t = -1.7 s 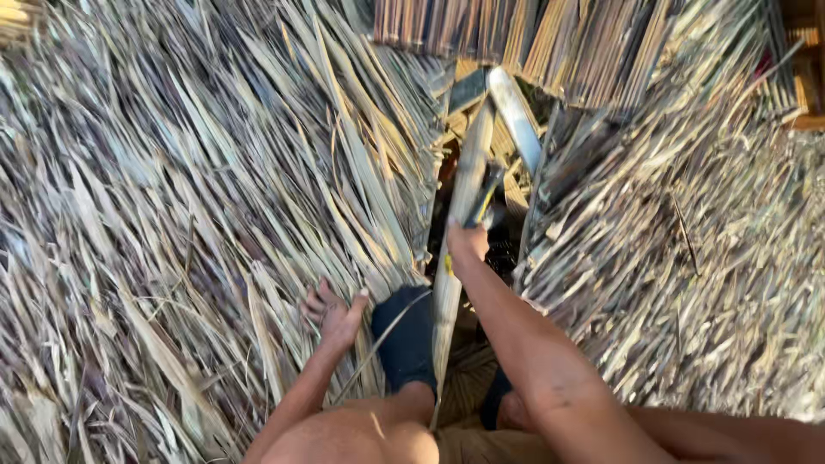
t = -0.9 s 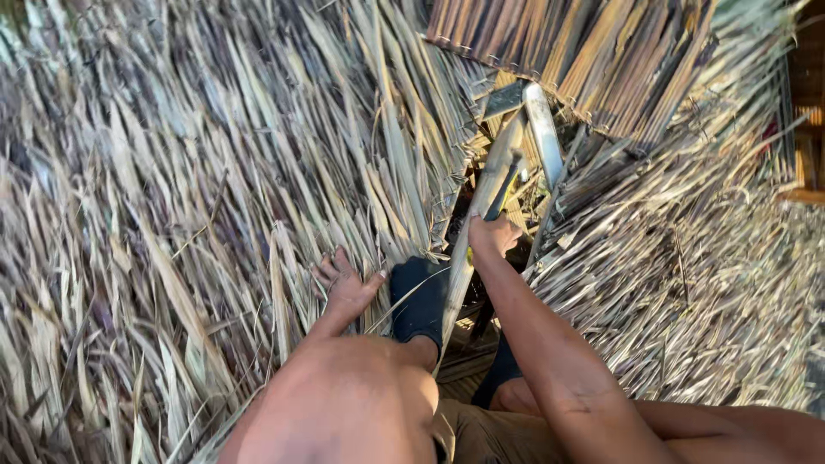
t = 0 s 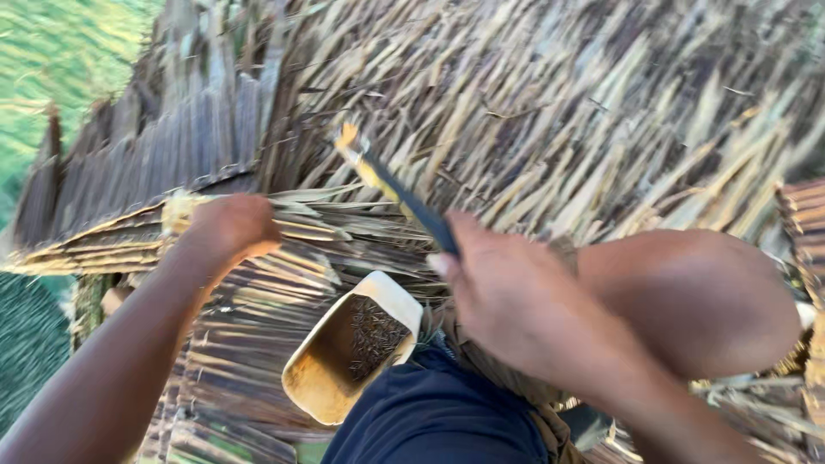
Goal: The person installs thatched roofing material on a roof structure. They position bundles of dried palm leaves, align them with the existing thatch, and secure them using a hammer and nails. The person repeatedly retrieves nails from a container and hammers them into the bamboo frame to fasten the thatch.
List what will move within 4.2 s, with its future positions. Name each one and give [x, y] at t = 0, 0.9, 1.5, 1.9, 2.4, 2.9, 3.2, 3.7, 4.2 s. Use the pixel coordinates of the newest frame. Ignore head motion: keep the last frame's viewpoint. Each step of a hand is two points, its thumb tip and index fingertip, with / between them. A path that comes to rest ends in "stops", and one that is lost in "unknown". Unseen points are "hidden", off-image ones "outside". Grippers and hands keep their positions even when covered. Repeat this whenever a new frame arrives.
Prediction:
yellow and black claw hammer: [412, 209] [377, 209] [490, 158] [593, 163] outside outside outside [517, 50] [464, 148]
palm thatch panel with bright green leaves: [245, 335] [285, 328] [299, 272] [310, 249] [559, 115] outside [750, 109] [472, 169] [401, 169]
short blue tie strip: hidden hidden hidden hidden [745, 48] [758, 178] [767, 260] hidden hidden
left hand: [265, 235]/[261, 231] [296, 261]/[295, 250] [315, 201]/[315, 202] [417, 112]/[417, 85] outside outside [801, 220]/[787, 210] [421, 300]/[426, 291] [412, 339]/[407, 323]
right hand: [451, 260]/[464, 248] [389, 262]/[398, 241] [497, 224]/[503, 201] [589, 239]/[583, 214] outside outside outside [601, 155]/[607, 132] [516, 214]/[518, 189]

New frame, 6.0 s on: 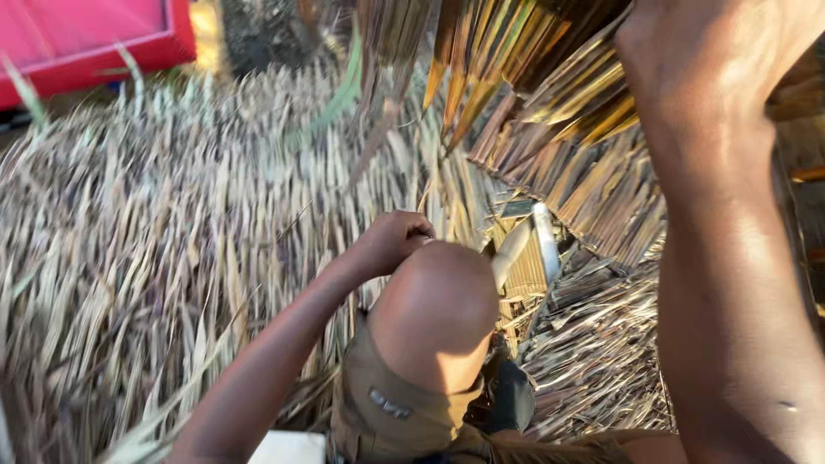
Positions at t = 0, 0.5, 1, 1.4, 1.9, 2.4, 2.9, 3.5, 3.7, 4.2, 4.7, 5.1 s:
yellow and black claw hammer: hidden [600, 171] [600, 225] [609, 199] [630, 123] [610, 214] [593, 238] [620, 238] [615, 238] [620, 244] [614, 268] [607, 268]
palm thatch panel with bright green leaves: hidden [560, 147] [520, 163] [514, 147] [517, 119] [549, 149] [558, 155] [585, 138] [581, 151] [585, 160] stops
left hand: [426, 239]/[428, 232] [474, 226]/[470, 225] [423, 260]/[422, 255] [420, 261]/[421, 256] [422, 260]/[420, 255] [491, 217]/[493, 215] [558, 223]/[554, 224] [558, 181]/[553, 182] [548, 193]/[543, 195] [587, 227]/[587, 227] [586, 246]/[584, 246] [584, 248]/[583, 246]

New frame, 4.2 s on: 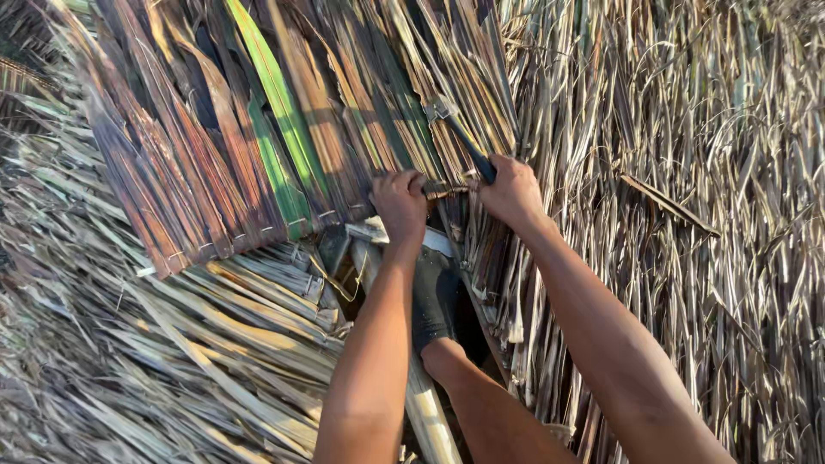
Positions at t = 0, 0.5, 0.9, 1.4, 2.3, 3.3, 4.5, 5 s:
yellow and black claw hammer: [470, 146] [498, 206] [491, 226] [480, 224] [487, 218] [508, 194] hidden outside
palm thatch panel with bright green leaves: [297, 129] [291, 126] [296, 131] [292, 132] [292, 125] [291, 121] [293, 86] [293, 86]
left hand: [415, 172]/[416, 169] [442, 189]/[440, 189] [442, 192]/[439, 190] [430, 191]/[427, 193] [406, 186]/[409, 187] [409, 190]/[409, 194] outside outside
right hand: [467, 182]/[491, 179] [496, 251]/[505, 260] [489, 261]/[497, 268] [478, 254]/[488, 271] [488, 241]/[496, 257] [497, 237]/[496, 248] unknown

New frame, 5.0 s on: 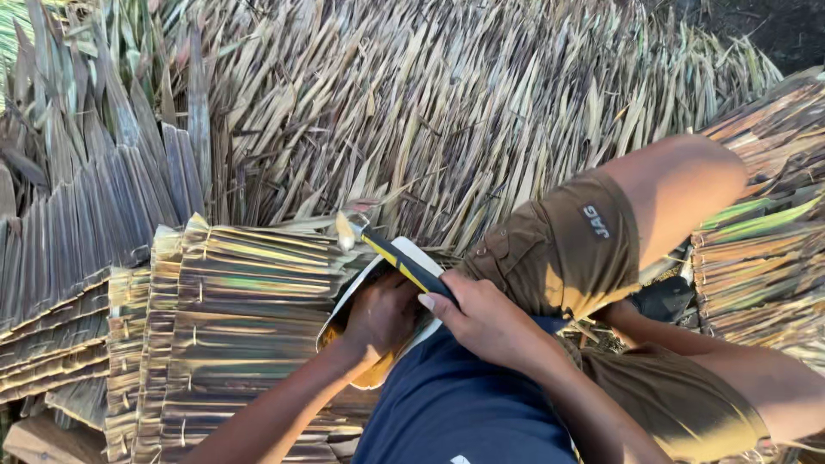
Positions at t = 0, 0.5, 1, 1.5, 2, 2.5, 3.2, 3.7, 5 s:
yellow and black claw hammer: [406, 267] [688, 245] outside [748, 275] [728, 249] [747, 249] [749, 253] [703, 250] [713, 248]
palm thatch panel with bright green leaves: [767, 232] [767, 232] [767, 232] [751, 224] [753, 223] [741, 221] [730, 223] [745, 222] [745, 224]
left hand: [414, 307]/[421, 291] [596, 248]/[586, 241] [758, 186]/[749, 185] [692, 188]/[690, 183] [687, 183]/[687, 181] [697, 191]/[710, 182] [694, 190]/[701, 188] [694, 208]/[697, 207] [676, 213]/[682, 210]
right hand: [427, 302]/[443, 305] [730, 318]/[711, 318] outside [742, 283]/[725, 296] [724, 262]/[714, 271] [749, 264]/[726, 276] [739, 268]/[718, 276] [700, 262]/[694, 275] [707, 261]/[702, 272]

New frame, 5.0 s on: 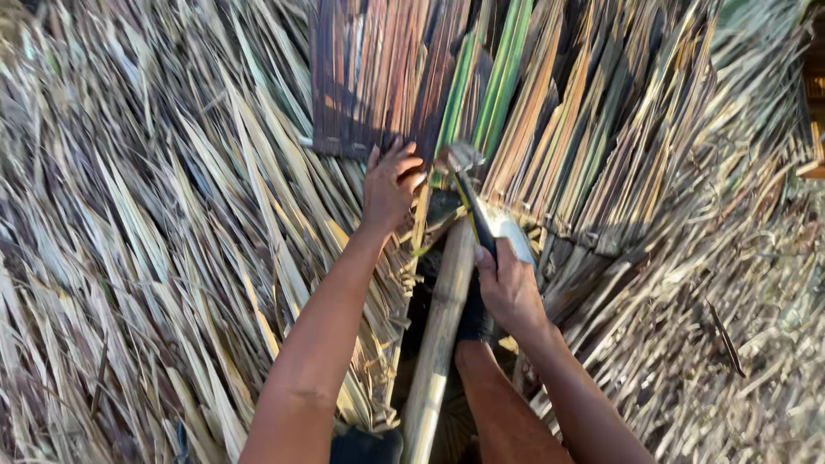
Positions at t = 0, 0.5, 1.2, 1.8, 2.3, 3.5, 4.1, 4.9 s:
yellow and black claw hammer: [476, 213] [507, 239] [461, 196] [480, 177] [526, 235] outside outside outside
palm thatch panel with bright green leaves: [496, 103] [487, 108] [491, 103] [463, 87] stops
left hand: [417, 176]/[418, 165] [398, 194]/[405, 167] [408, 198]/[407, 169] [426, 207]/[423, 183] [353, 191]/[346, 191] outside outside outside
right hand: [480, 250]/[493, 254] [505, 274]/[505, 272] [473, 232]/[485, 242] [489, 217]/[502, 238] [538, 290]/[541, 316] outside outside outside

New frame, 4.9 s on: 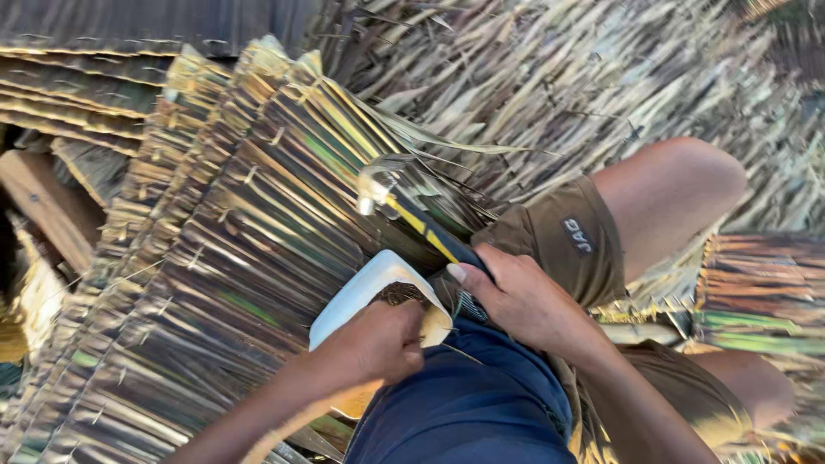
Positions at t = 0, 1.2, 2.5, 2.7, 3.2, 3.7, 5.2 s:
yellow and black claw hammer: [432, 236] [817, 184] [647, 401] [649, 404] [702, 442] [640, 413] [654, 421]
brown palm thatch panel: [239, 284] [494, 202] [731, 332] [746, 348] [790, 378] [760, 361] [739, 336]
left hand: [411, 341]/[402, 332] [449, 172]/[467, 160] [642, 335]/[636, 336] [667, 316]/[663, 312] [718, 358]/[720, 356] [674, 359]/[673, 354] [645, 383]/[645, 380]
right hand: [456, 264]/[476, 278] outside/[815, 297] [640, 398]/[622, 400] [647, 403]/[626, 401] [689, 436]/[669, 429] [637, 412]/[617, 408] [647, 415]/[628, 412]

